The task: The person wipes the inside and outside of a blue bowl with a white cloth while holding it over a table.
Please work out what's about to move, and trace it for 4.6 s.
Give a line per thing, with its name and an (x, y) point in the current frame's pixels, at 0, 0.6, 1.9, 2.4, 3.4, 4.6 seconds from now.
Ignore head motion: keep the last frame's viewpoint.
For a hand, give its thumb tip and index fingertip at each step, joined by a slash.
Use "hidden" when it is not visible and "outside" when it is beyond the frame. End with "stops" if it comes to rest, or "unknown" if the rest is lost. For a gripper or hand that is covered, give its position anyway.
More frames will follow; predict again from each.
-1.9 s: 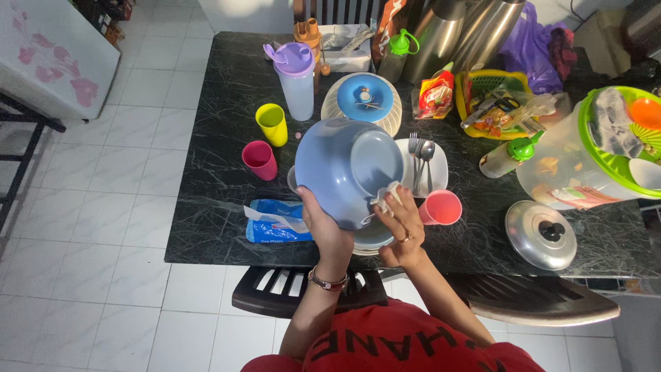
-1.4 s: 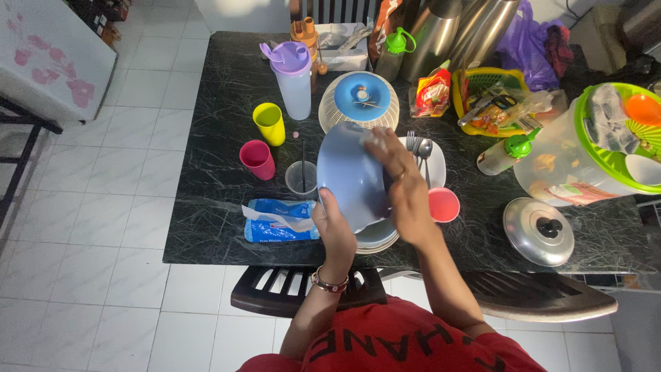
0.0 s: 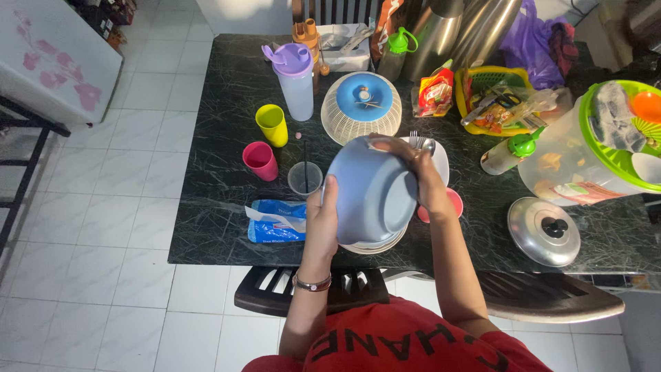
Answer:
blue bowl: (370, 190) (378, 196) (349, 178) (346, 176) (356, 172) (351, 170)
white wiping cloth: hidden hidden hidden (396, 152) (400, 177) hidden
left hand: (328, 176)/(351, 184) (358, 190)/(366, 203) (301, 194)/(325, 170) (302, 193)/(320, 166) (303, 188)/(325, 167) (298, 187)/(321, 164)
right hand: (431, 148)/(377, 145) (398, 172)/(366, 143) (412, 186)/(405, 148) (388, 201)/(396, 151) (403, 215)/(388, 183) (415, 185)/(408, 143)

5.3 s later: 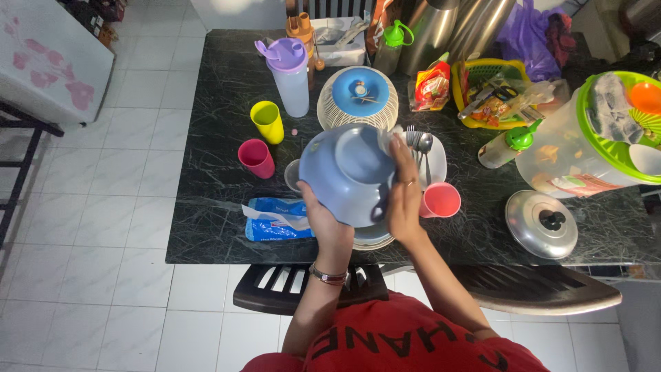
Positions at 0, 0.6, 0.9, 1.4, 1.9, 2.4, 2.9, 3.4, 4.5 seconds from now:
blue bowl: (348, 174) (355, 176) (355, 174) (353, 170) (362, 172) (363, 178) (356, 170) (357, 171) (342, 167)
white wiping cloth: (390, 138) (390, 145) (393, 183) (395, 186) (415, 162) (382, 148) (373, 199) (408, 133) (392, 144)
left hand: (299, 185)/(322, 163) (318, 184)/(340, 170) (304, 184)/(327, 167) (300, 185)/(325, 167) (306, 182)/(331, 162) (317, 183)/(344, 172) (301, 179)/(327, 159) (302, 181)/(327, 157) (303, 183)/(323, 163)
right hand: (393, 184)/(393, 146) (405, 182)/(402, 149) (410, 198)/(389, 178) (413, 207)/(391, 186) (429, 208)/(419, 155) (422, 183)/(385, 143) (383, 223)/(367, 203) (423, 182)/(414, 130) (394, 190)/(393, 147)

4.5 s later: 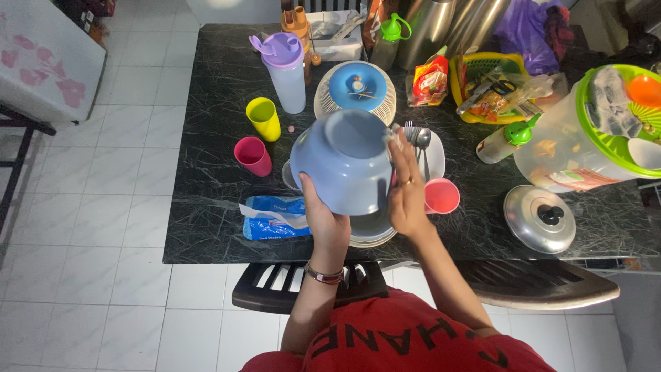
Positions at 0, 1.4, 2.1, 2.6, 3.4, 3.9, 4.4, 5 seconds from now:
blue bowl: (342, 162) (347, 169) (370, 177) (359, 167) (361, 171) (358, 166) (362, 164) (376, 178)
white wiping cloth: (393, 138) (348, 197) (370, 131) (398, 126) (414, 137) (414, 169) (411, 181) (431, 125)
left hand: (302, 179)/(322, 158) (301, 194)/(345, 176) (372, 194)/(363, 203) (318, 188)/(334, 211) (303, 179)/(326, 168) (300, 171)/(326, 153) (310, 177)/(331, 161) (320, 172)/(337, 160)
right hand: (395, 186)/(394, 142) (354, 239)/(336, 203) (393, 178)/(367, 138) (430, 158)/(400, 133) (444, 187)/(394, 153) (404, 220)/(391, 187) (392, 224)/(373, 204) (448, 165)/(420, 143)

